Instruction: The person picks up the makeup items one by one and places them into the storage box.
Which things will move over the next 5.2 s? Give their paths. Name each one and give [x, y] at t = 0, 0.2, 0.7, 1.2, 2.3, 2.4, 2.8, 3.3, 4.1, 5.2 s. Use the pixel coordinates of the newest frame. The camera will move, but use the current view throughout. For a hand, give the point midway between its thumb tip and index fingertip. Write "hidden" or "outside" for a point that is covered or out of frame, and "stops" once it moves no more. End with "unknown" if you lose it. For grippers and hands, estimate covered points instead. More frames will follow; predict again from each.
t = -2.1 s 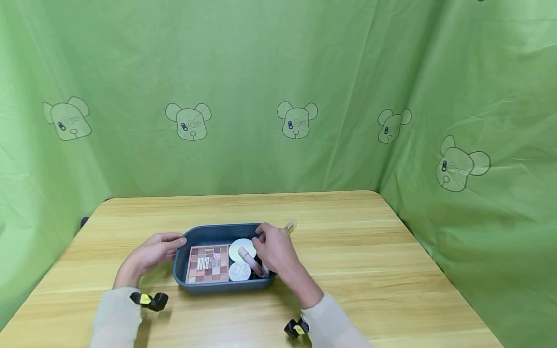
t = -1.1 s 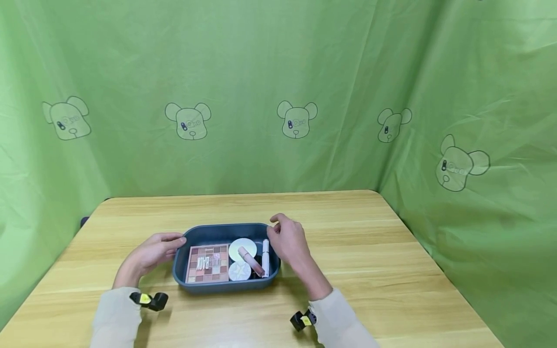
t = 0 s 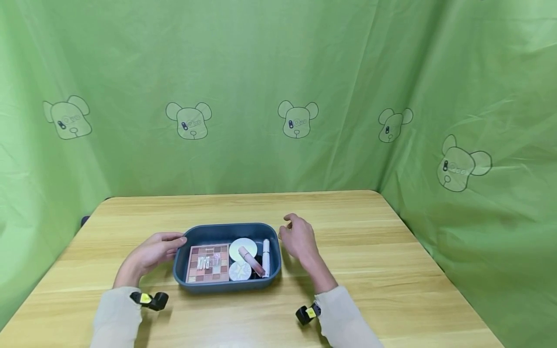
gold lipstick tube: [286, 230] [286, 230] [286, 230] [284, 232] [286, 233] [286, 233] [287, 234] [290, 237] [293, 237] [293, 242]
right hand: [297, 221] [298, 223] [298, 226] [297, 227] [296, 230] [296, 230] [297, 232] [300, 238] [305, 230] [307, 238]

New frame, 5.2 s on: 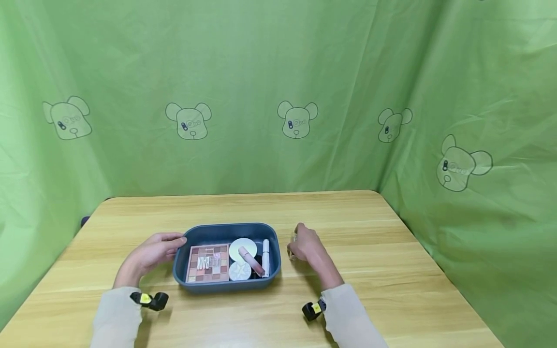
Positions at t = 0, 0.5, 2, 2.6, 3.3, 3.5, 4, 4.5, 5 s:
gold lipstick tube: [292, 242] [293, 241] [290, 235] [286, 232] [279, 234] [278, 235] [270, 237] [263, 239] [257, 241]
right hand: [307, 238] [307, 236] [301, 225] [299, 223] [293, 228] [292, 228] [285, 232] [277, 235] [271, 241]

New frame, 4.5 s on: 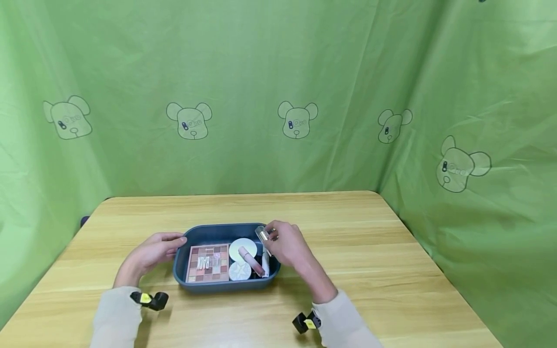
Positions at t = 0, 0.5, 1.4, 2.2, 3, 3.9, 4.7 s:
gold lipstick tube: [264, 239] [257, 241] [253, 248] [253, 249] [253, 251] [253, 251] [257, 256]
right hand: [277, 235] [271, 241] [268, 246] [266, 246] [267, 250] [266, 244] [283, 223]

